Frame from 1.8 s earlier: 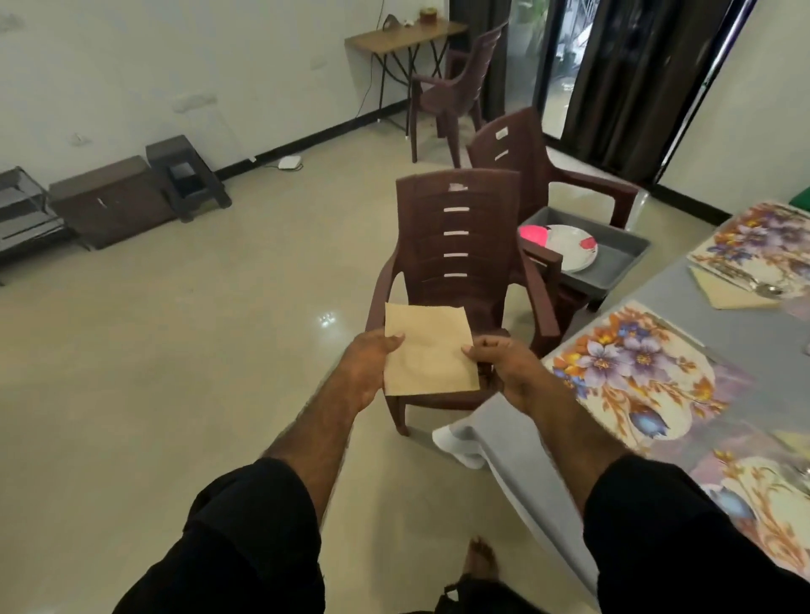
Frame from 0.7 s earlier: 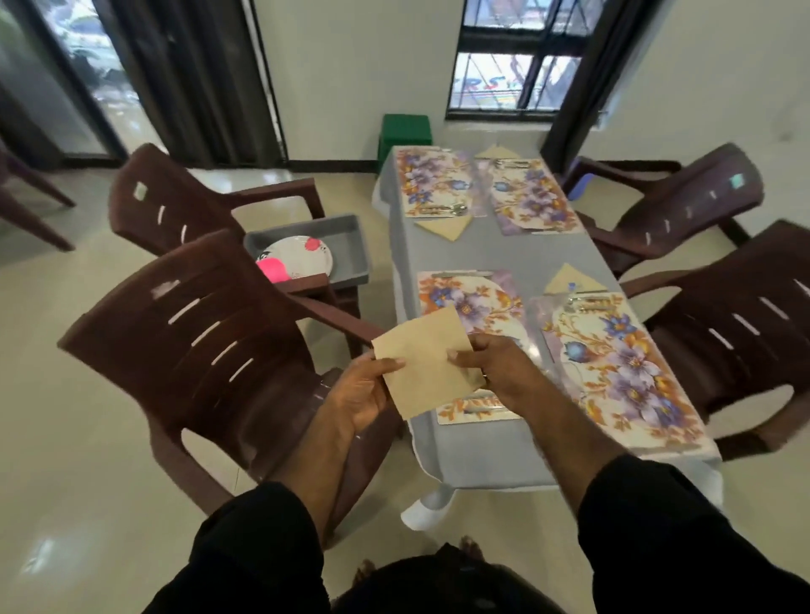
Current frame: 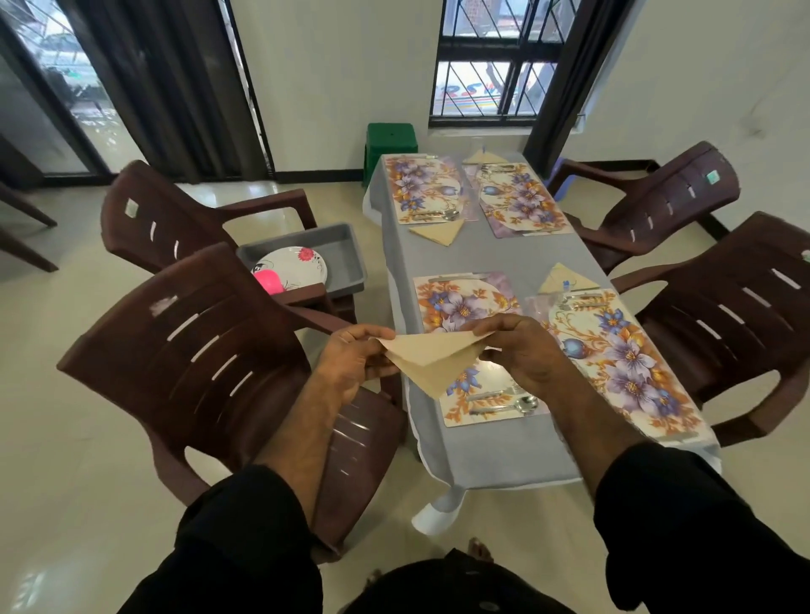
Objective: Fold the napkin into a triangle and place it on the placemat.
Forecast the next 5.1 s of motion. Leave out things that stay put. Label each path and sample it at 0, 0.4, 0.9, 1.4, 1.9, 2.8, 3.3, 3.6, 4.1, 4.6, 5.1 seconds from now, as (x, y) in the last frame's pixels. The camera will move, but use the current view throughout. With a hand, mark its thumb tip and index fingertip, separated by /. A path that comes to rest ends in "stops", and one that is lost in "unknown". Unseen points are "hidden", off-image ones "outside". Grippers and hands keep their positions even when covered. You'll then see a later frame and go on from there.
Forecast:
beige napkin: (434, 358) (411, 374) (394, 367) (387, 350) (387, 362) (417, 375) (442, 382) (475, 397) (508, 440) stops
left hand: (384, 348)/(393, 342) (390, 334)/(396, 335) (391, 317)/(397, 297) (354, 313)/(372, 330) (363, 352)/(359, 339) (367, 375)/(372, 374) (438, 384)/(430, 380) (481, 402)/(479, 407) (495, 451)/(481, 438) (488, 436)/(471, 431) (489, 429)/(466, 428)
right hand: (479, 337)/(472, 332) (428, 356)/(427, 349) (405, 376)/(404, 359) (396, 367)/(401, 359) (400, 352)/(402, 354) (443, 369)/(444, 360) (480, 368)/(477, 362) (530, 385)/(520, 366) (545, 437)/(542, 434) (549, 435)/(553, 443) (547, 428)/(552, 442)

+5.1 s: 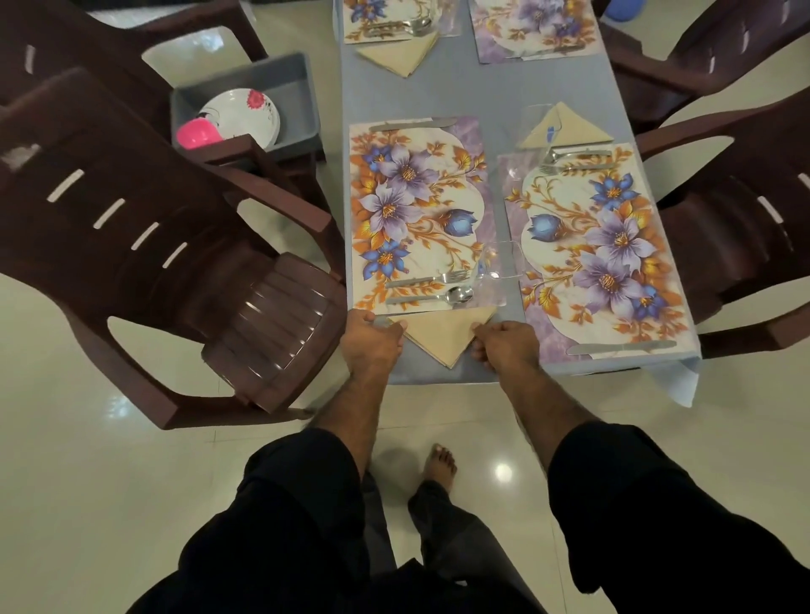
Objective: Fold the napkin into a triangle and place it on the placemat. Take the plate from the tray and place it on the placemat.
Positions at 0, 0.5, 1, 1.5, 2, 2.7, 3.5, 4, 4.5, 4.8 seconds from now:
left hand: (404, 322)/(376, 320) (324, 381)/(310, 385) (117, 493)/(105, 502) outside outside outside outside outside outside outside
right hand: (476, 326)/(478, 342) (392, 336)/(397, 343) (150, 461)/(169, 465) outside outside outside outside outside outside outside

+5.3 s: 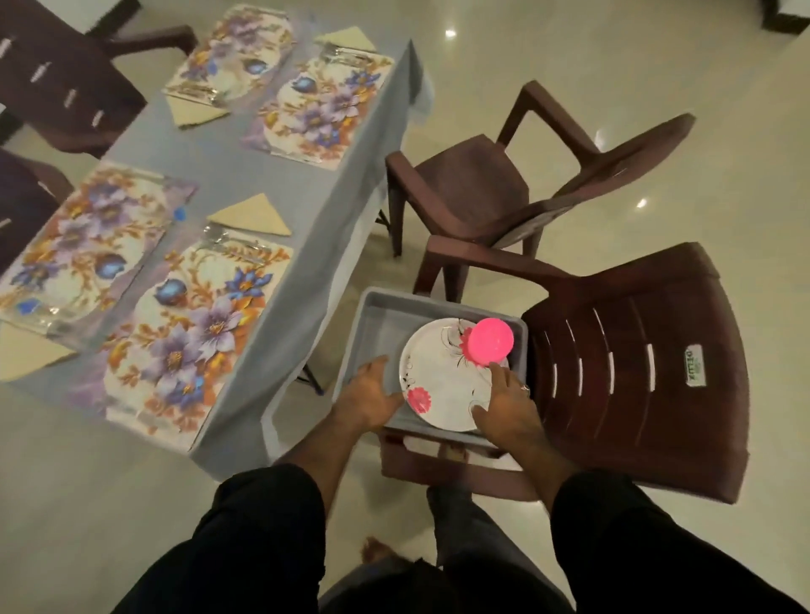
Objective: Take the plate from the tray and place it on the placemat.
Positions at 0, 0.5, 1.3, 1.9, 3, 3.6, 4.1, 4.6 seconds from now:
pink plastic cups: (489, 341) (489, 341) (442, 323) (390, 309) (384, 305) stops
white plate with pink flowers and black swirls: (449, 375) (449, 375) (449, 375) (449, 375) (454, 368) (438, 343) (315, 328) (110, 425)
left hand: (407, 394)/(382, 357) (456, 351)/(442, 334) (430, 336)/(428, 326) (398, 324)/(381, 316) (427, 360)/(416, 366) (402, 331)/(389, 344) (260, 352)/(264, 358) (28, 473)/(73, 455)
right hand: (475, 413)/(493, 370) (492, 350)/(516, 350) (457, 333)/(456, 316) (400, 322)/(402, 312) (485, 356)/(496, 346) (477, 321)/(481, 322) (359, 283)/(360, 274) (187, 378)/(174, 355)

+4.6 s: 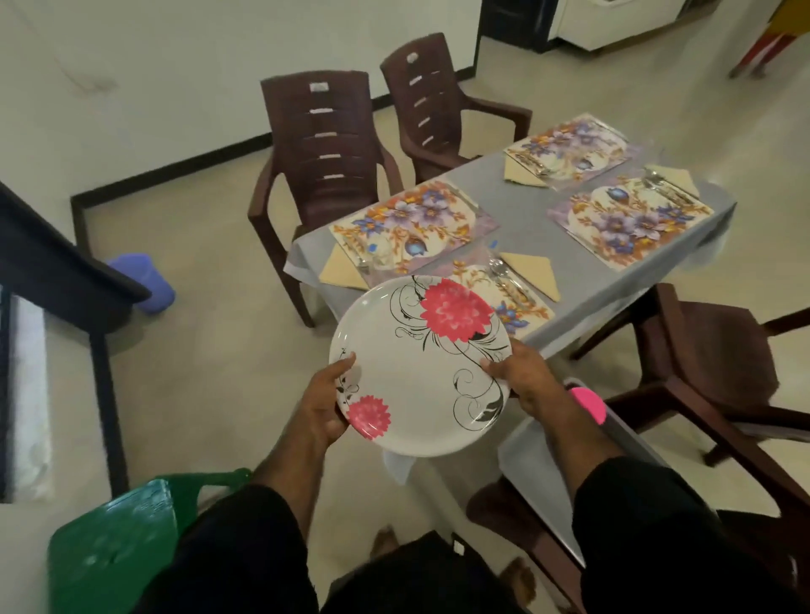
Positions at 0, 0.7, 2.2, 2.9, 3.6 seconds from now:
white plate with pink flowers and black swirls: (420, 366) (373, 319) (423, 276) (426, 200) (447, 299)
white plate with red roses: hidden hidden (319, 266) (325, 173) (343, 155)
left hand: (362, 361)/(372, 365) (328, 342)/(336, 341) (334, 288)/(346, 298) (311, 197)/(312, 209) (308, 151)/(314, 164)
right hand: (480, 369)/(479, 346) (423, 334)/(432, 319) (464, 288)/(474, 286) (466, 232)/(476, 215) (485, 330)/(507, 321)

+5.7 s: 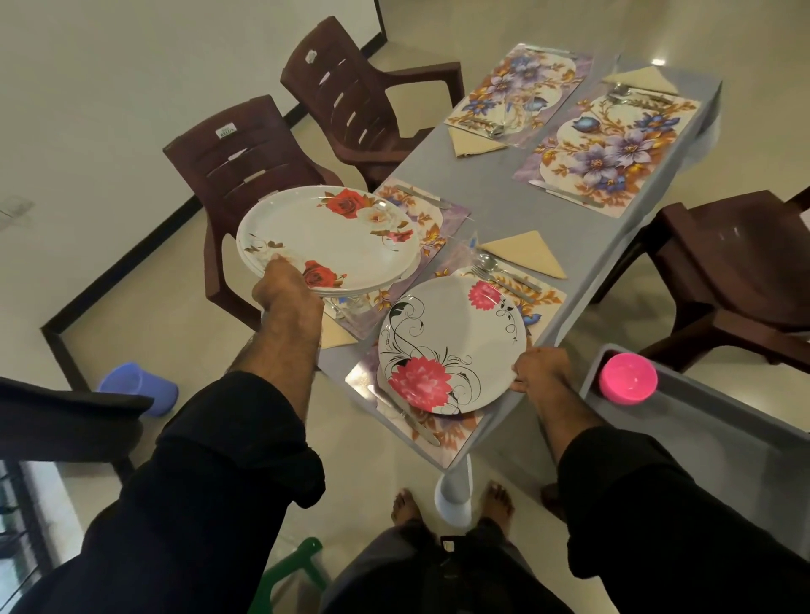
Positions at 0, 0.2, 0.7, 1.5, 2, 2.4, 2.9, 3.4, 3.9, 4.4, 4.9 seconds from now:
white plate with red roses: (330, 238) (329, 234) (334, 232) (292, 238) (160, 270) (156, 261) (187, 198) (236, 148) (311, 160) (356, 218) (369, 238)
stack of white plates with red roses: hidden hidden hidden hidden hidden (75, 288) (117, 217) (196, 152) (259, 159) (261, 176) (259, 171)
left hand: (286, 259)/(288, 269) (286, 252)/(289, 263) (296, 250)/(293, 263) (236, 264)/(254, 268) (61, 298)/(126, 282) (83, 289)/(123, 282) (130, 224)/(152, 227) (207, 171)/(219, 171) (240, 162)/(245, 170) (226, 165)/(236, 181) (224, 157)/(233, 171)
right hand: (521, 366)/(522, 357) (514, 377)/(522, 370) (519, 370)/(529, 363) (360, 221)/(364, 243) (211, 249)/(229, 240) (205, 231)/(213, 222) (228, 153)/(234, 155) (249, 153)/(253, 128) (335, 169)/(342, 155) (384, 232)/(396, 230) (399, 250)/(407, 245)

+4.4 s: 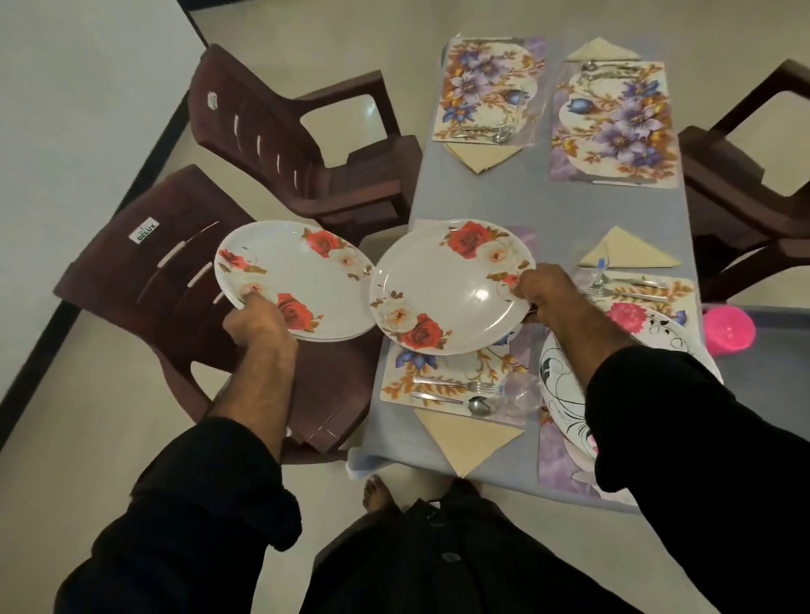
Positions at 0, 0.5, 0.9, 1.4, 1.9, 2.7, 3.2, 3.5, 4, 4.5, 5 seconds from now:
white plate with red roses: (452, 286) (458, 303) (452, 305) (455, 304) (463, 305) (454, 299) (459, 304) (456, 308) (459, 308) (461, 301) (461, 301)
stack of white plates with red roses: (297, 280) (303, 275) (321, 259) (321, 255) (329, 235) (331, 235) (332, 228) (334, 229) (328, 235) (321, 239) (230, 310)
left hand: (247, 286)/(258, 301) (253, 277)/(259, 289) (277, 251)/(278, 266) (278, 246)/(271, 261) (282, 225)/(281, 243) (285, 228)/(279, 248) (288, 219)/(282, 239) (290, 220)/(283, 240) (285, 226)/(280, 245) (271, 234)/(271, 250) (159, 334)/(179, 340)
right hand: (511, 291)/(515, 282) (513, 302)/(515, 293) (507, 295)/(511, 293) (519, 311)/(524, 310) (535, 317)/(541, 312) (525, 304)/(527, 301) (521, 318)/(534, 319) (518, 326)/(537, 324) (529, 313)/(546, 315) (507, 298)/(526, 298) (316, 282)/(329, 307)

